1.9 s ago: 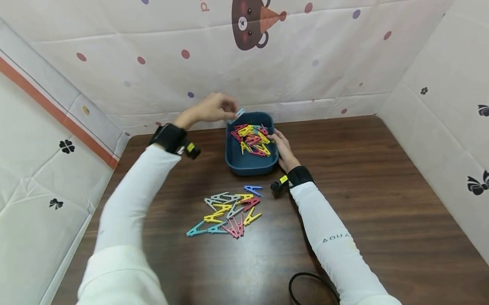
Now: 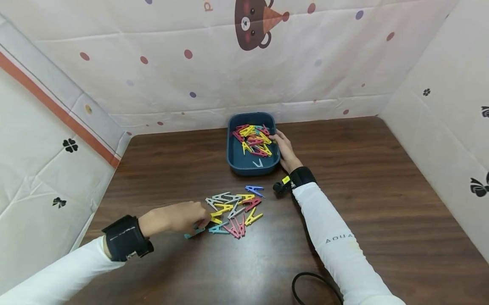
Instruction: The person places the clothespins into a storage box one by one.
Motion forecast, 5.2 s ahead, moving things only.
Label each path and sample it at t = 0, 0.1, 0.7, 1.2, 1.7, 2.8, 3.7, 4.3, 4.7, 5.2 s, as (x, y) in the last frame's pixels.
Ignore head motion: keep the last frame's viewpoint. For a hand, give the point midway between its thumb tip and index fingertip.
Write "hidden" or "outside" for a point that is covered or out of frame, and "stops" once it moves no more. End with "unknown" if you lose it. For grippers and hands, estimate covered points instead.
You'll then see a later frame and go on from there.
teal clothespin: (194, 232) (192, 228) (247, 105) (249, 118) (252, 132) (252, 132) (252, 132) (252, 132) (252, 132) hidden
yellow clothespin: (216, 217) (216, 217) (216, 217) (216, 217) (216, 217) (197, 206) (246, 133) stops
gray clothespin: (212, 202) (212, 202) (212, 202) (212, 202) (212, 202) (212, 202) (212, 202) (212, 202) (212, 202) (201, 208)
left hand: (196, 232) (195, 226) (254, 105) (256, 126) (239, 141) (201, 206) (250, 126) (223, 153) (210, 214) (195, 207)

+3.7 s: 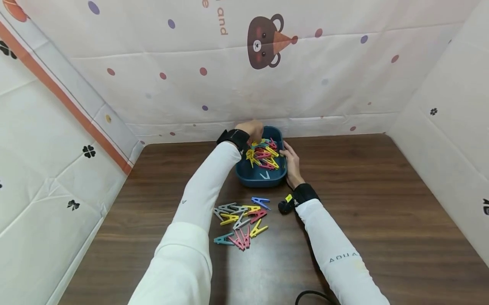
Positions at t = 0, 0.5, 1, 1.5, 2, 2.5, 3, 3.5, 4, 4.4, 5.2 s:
gray clothespin: (218, 213) (218, 213) (218, 213) (208, 216) (235, 118) (243, 133) (250, 146) (250, 146) (250, 146) hidden hidden
gray clothespin: (227, 207) (227, 207) (227, 207) (227, 207) (227, 207) (227, 207) (227, 207) (229, 206) (247, 156) (260, 121) (247, 151)
left hand: (259, 138) (232, 163) (216, 223) (202, 214) (240, 118) (255, 148) (248, 142) (231, 210) unknown

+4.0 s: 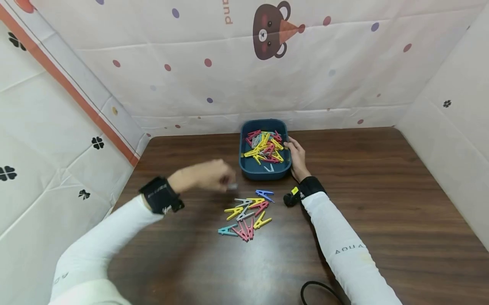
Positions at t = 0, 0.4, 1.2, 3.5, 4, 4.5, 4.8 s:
gray clothespin: (252, 150) (266, 115) (252, 145) hidden hidden hidden hidden
yellow clothespin: (234, 212) (234, 212) (234, 212) (234, 212) (237, 210) (245, 152) (250, 119)

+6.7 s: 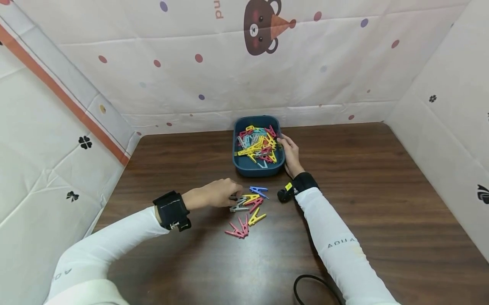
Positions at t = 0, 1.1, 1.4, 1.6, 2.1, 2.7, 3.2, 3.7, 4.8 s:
gray clothespin: (238, 200) (255, 144) hidden hidden hidden hidden hidden hidden hidden
pink clothespin: (235, 231) (235, 231) (235, 231) (235, 231) (235, 231) (238, 233) (235, 213) hidden hidden
left hand: (239, 204) (252, 150) (262, 116) (267, 132) (249, 128) (238, 240) (237, 203) (258, 129) (245, 219)

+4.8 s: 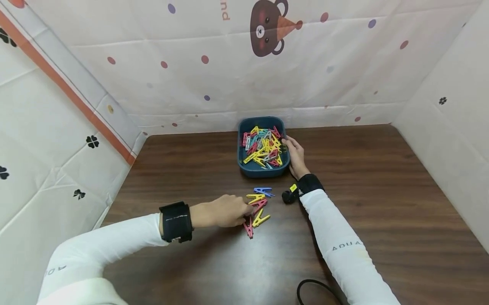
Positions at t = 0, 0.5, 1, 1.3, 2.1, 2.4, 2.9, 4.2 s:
left hand: (250, 220) (244, 217) (245, 215) (250, 175) (269, 130) (265, 130) (246, 230) (263, 128)

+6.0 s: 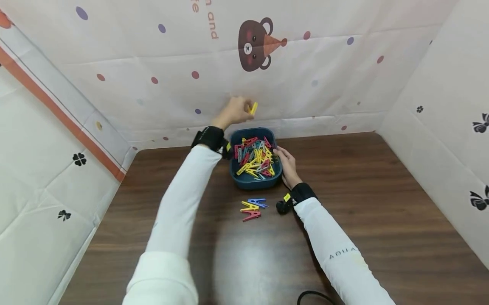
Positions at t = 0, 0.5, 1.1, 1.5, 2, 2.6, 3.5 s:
yellow clothespin: (254, 185) (255, 142) (248, 143) (242, 143) (242, 143) hidden hidden
red clothespin: (251, 216) (251, 216) (251, 216) (254, 213) (260, 191) hidden hidden

